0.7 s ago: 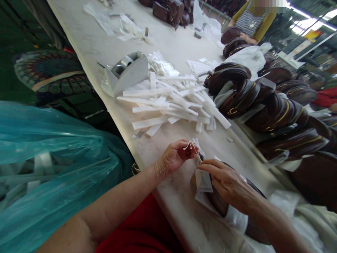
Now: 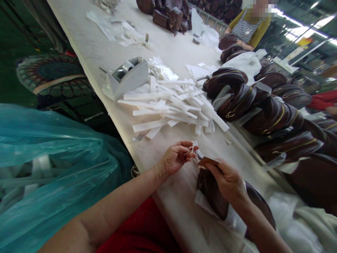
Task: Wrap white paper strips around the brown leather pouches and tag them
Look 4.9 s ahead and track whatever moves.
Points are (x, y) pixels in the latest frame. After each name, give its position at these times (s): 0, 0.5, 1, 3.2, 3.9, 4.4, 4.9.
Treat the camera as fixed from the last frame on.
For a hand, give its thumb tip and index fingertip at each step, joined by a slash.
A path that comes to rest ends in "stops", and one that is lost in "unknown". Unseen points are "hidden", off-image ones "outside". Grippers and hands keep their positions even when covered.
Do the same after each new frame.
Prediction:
paper hang tag with string: (207, 162) (202, 155) (198, 158) hidden hidden hidden hidden
brown oval leather pouch: (315, 183) (315, 183) (315, 183) (315, 183) (315, 181) outside (223, 218)
left hand: (189, 152)/(192, 145) (204, 161)/(198, 139) (199, 157)/(198, 145) (244, 182)/(236, 176) (242, 175)/(245, 177) (285, 194)/(300, 186) outside
right hand: (207, 164)/(203, 167) (203, 160)/(198, 159) (195, 160)/(198, 162) outside (334, 179)/outside outside outside

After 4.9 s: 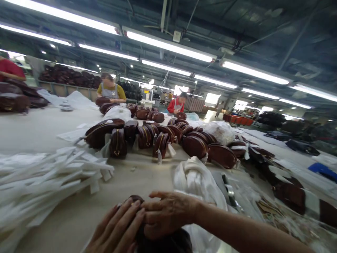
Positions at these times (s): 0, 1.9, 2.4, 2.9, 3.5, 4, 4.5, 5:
brown oval leather pouch: (158, 232) (153, 223) (153, 223) (156, 225) (152, 230) (136, 233) (156, 221) (151, 217)

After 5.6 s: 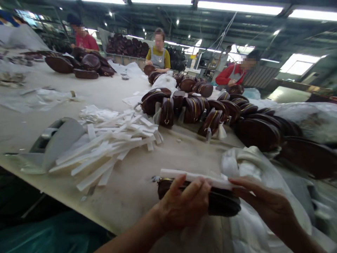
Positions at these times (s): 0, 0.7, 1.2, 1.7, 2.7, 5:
brown oval leather pouch: (200, 197) (172, 181) (168, 182) (165, 183) (159, 170) (188, 189)
narrow white paper strip: (195, 178) (214, 189) (206, 184) (203, 182) hidden hidden
white paper wrapping band: (207, 234) (207, 234) (207, 234) (207, 234) (172, 189) (200, 197)
left hand: (204, 200)/(207, 192) (213, 196)/(211, 188) (204, 193)/(205, 185) (199, 190)/(202, 182) (183, 150)/(173, 148) (196, 165)/(191, 167)
right hand: (236, 190)/(228, 183) (244, 205)/(232, 191) (313, 239)/(301, 225) outside (187, 212)/(191, 195) (210, 207)/(197, 200)

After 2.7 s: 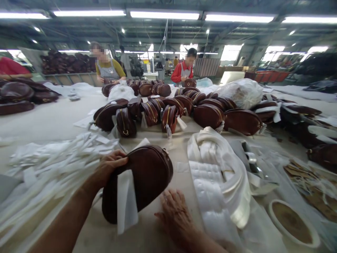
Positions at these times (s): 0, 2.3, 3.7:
brown oval leather pouch: (138, 183) (163, 191) (161, 188)
white paper wrapping band: (126, 200) (163, 192) (164, 194)
left hand: (131, 157)/(126, 159) (160, 164)/(158, 167) (158, 211)/(167, 196)
right hand: (158, 213)/(159, 195) (167, 198)/(155, 198) (174, 209)/(159, 208)

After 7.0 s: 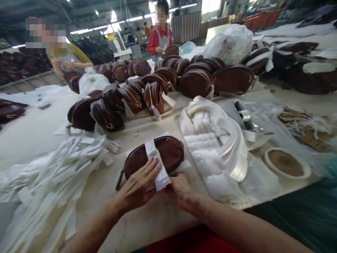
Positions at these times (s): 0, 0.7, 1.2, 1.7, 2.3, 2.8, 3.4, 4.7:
white paper wrapping band: (157, 164) (158, 168) (155, 167) (155, 168) (154, 165) (155, 164) (157, 165) (159, 181)
left hand: (154, 182)/(161, 165) (155, 180)/(161, 169) (155, 181)/(160, 169) (154, 180)/(159, 170) (155, 182)/(160, 173) (160, 180)/(160, 175) (163, 181)/(161, 179) (159, 180)/(163, 175)
right hand: (161, 179)/(164, 180) (182, 189)/(174, 187) (169, 183)/(158, 183) (166, 187)/(156, 188) (167, 188)/(161, 187) (172, 189)/(159, 188) (184, 195)/(175, 192) (177, 212)/(167, 220)

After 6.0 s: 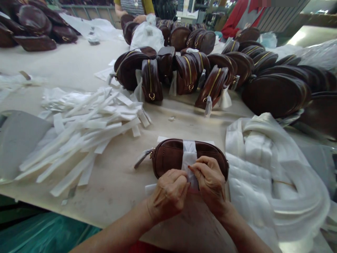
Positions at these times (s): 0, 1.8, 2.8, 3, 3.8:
left hand: (187, 183)/(188, 187) (185, 189)/(191, 179) (185, 187)/(192, 181) stops
right hand: (194, 166)/(191, 171) outside (232, 194)/(234, 204) (197, 163)/(197, 169) (193, 149)/(190, 150)

